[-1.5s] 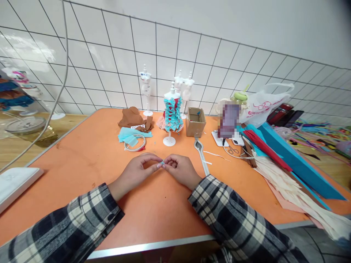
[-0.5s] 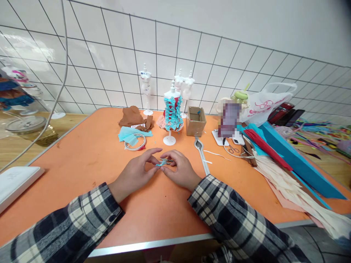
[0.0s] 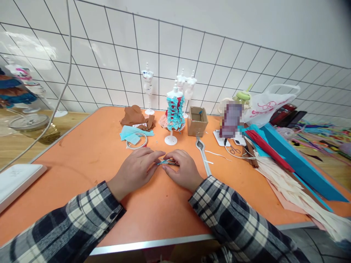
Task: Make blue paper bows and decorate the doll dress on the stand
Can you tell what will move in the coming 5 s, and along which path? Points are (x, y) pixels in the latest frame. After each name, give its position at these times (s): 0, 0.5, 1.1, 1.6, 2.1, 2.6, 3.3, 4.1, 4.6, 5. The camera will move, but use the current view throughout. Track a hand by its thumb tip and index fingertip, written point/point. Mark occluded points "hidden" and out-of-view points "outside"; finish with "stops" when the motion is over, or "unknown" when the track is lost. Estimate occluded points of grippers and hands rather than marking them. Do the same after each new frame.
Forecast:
small blue paper bow: (163, 161) (164, 161) (164, 161) (163, 162) (164, 162) (164, 159) (174, 145) (172, 130) stops
left hand: (157, 163)/(164, 155) (159, 167)/(169, 162) (163, 162)/(159, 147) (163, 160)/(163, 157) (165, 165)/(164, 167) (163, 160)/(161, 164) (167, 140)/(168, 133) (161, 126)/(169, 132) stops
right hand: (164, 166)/(164, 162) (167, 169)/(167, 169) (166, 162)/(168, 162) (165, 164)/(164, 161) (166, 163)/(164, 159) (166, 159)/(168, 157) (176, 147)/(178, 146) (175, 131)/(175, 131) stops

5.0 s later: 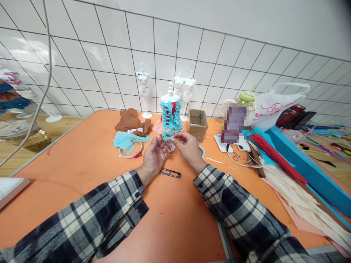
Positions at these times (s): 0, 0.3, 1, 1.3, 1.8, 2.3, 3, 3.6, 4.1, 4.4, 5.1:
mini mannequin stand with blue bow dress: (171, 117) (171, 117) (171, 118) (170, 118) (169, 118) (163, 119) (162, 119) (160, 122) stops
left hand: (156, 135)/(165, 141) (158, 135)/(167, 141) (165, 138)/(167, 144) (164, 140)/(165, 145) (176, 158)/(177, 149) (168, 159)/(170, 155) (166, 158)/(167, 155) (164, 148)/(163, 149) stops
right hand: (171, 139)/(172, 139) (171, 138)/(173, 139) (173, 141)/(176, 140) (174, 147)/(168, 138) (184, 157)/(178, 154) (182, 161)/(177, 160) (182, 164)/(177, 163) (169, 149)/(172, 135) (171, 146)/(175, 137) (171, 146)/(175, 141) (173, 143)/(174, 143)

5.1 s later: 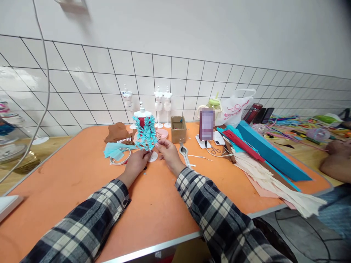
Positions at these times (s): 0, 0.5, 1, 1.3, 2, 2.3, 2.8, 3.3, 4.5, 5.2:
mini mannequin stand with blue bow dress: (145, 131) (146, 131) (146, 131) (146, 131) (144, 134) (145, 138) (139, 137) (142, 138) (128, 131) (130, 131)
left hand: (150, 153)/(150, 155) (150, 154)/(150, 156) (151, 154)/(151, 156) (150, 154)/(151, 157) (150, 155)/(148, 158) (150, 156)/(148, 154) (147, 154)/(146, 162) (146, 154)/(144, 162) (143, 153)/(142, 161) (143, 153)/(144, 160)
right hand: (155, 145)/(157, 145) (154, 144)/(160, 143) (158, 143)/(160, 143) (162, 144)/(162, 144) (161, 154)/(160, 152) (160, 155)/(159, 153) (159, 156)/(158, 154) (158, 162)/(155, 160) (157, 166)/(153, 165) (157, 166)/(153, 166)

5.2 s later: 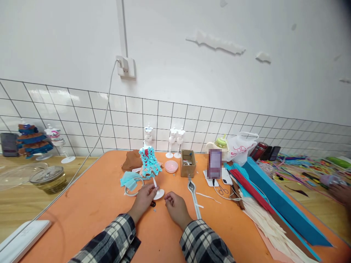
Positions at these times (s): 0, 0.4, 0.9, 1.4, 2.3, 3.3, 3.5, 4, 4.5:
mini mannequin stand with blue bow dress: (149, 163) (152, 172) (158, 173) (158, 172) (162, 172) stops
round pink dish: (171, 167) (171, 167) (171, 167) (172, 167) (179, 193) (177, 193) stops
left hand: (158, 186)/(158, 192) (157, 188)/(157, 192) (156, 188)/(156, 193) (154, 188)/(155, 191) (160, 190)/(157, 195) (158, 196)/(156, 202) (158, 197)/(156, 203) (160, 197)/(157, 207) (162, 198)/(159, 208)
right hand: (168, 201)/(165, 200) (168, 202)/(164, 200) (175, 186)/(171, 182) (170, 173)/(168, 172) (181, 202)/(178, 195) (177, 192)/(177, 194) (178, 189)/(178, 190) (182, 191)/(183, 194) (180, 200)/(178, 198)

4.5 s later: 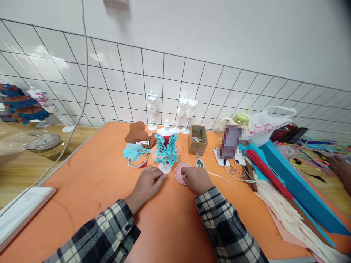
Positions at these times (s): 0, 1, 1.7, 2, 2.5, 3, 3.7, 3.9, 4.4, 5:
short white tape strip: (209, 185) (209, 185) (209, 185) (209, 185) (209, 185) (209, 185) (209, 185) (209, 185) (210, 186) (172, 186)
left hand: (167, 175)/(163, 184) (167, 175)/(166, 182) (167, 176)/(166, 183) (167, 176)/(166, 182) (167, 176)/(166, 182) (159, 179)/(163, 179) (158, 178)/(162, 178) (163, 183)/(165, 182) (167, 188)/(168, 190) (169, 188)/(171, 186)
right hand: (186, 177)/(184, 175) (183, 166)/(180, 168) (185, 166)/(182, 167) (187, 168)/(185, 167) (187, 170)/(182, 165) (189, 172)/(188, 165) (219, 170)/(216, 169) (219, 182)/(217, 182) (213, 185)/(213, 188) (175, 185)/(174, 185)

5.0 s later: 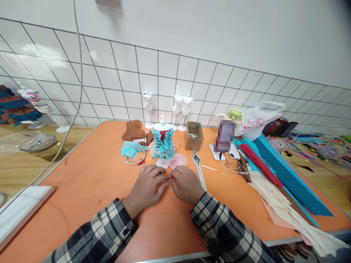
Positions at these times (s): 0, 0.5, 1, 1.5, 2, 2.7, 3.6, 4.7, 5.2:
short white tape strip: (169, 179) (166, 180) (162, 175) (165, 171) (165, 175) (166, 179) (168, 180) (166, 173) (168, 177)
left hand: (166, 182)/(169, 180) (166, 179)/(166, 183) (164, 173)/(163, 177) (164, 173)/(156, 158) (165, 175)/(155, 160) (167, 178)/(160, 161) (169, 178)/(162, 164) (163, 174)/(158, 161) (168, 177)/(157, 159)
right hand: (172, 179)/(172, 180) (168, 181)/(168, 181) (171, 178)/(169, 178) (173, 176)/(167, 172) (171, 181)/(163, 175) (170, 183)/(166, 179) (174, 180)/(169, 179) (173, 182)/(165, 172) (175, 175)/(169, 177)

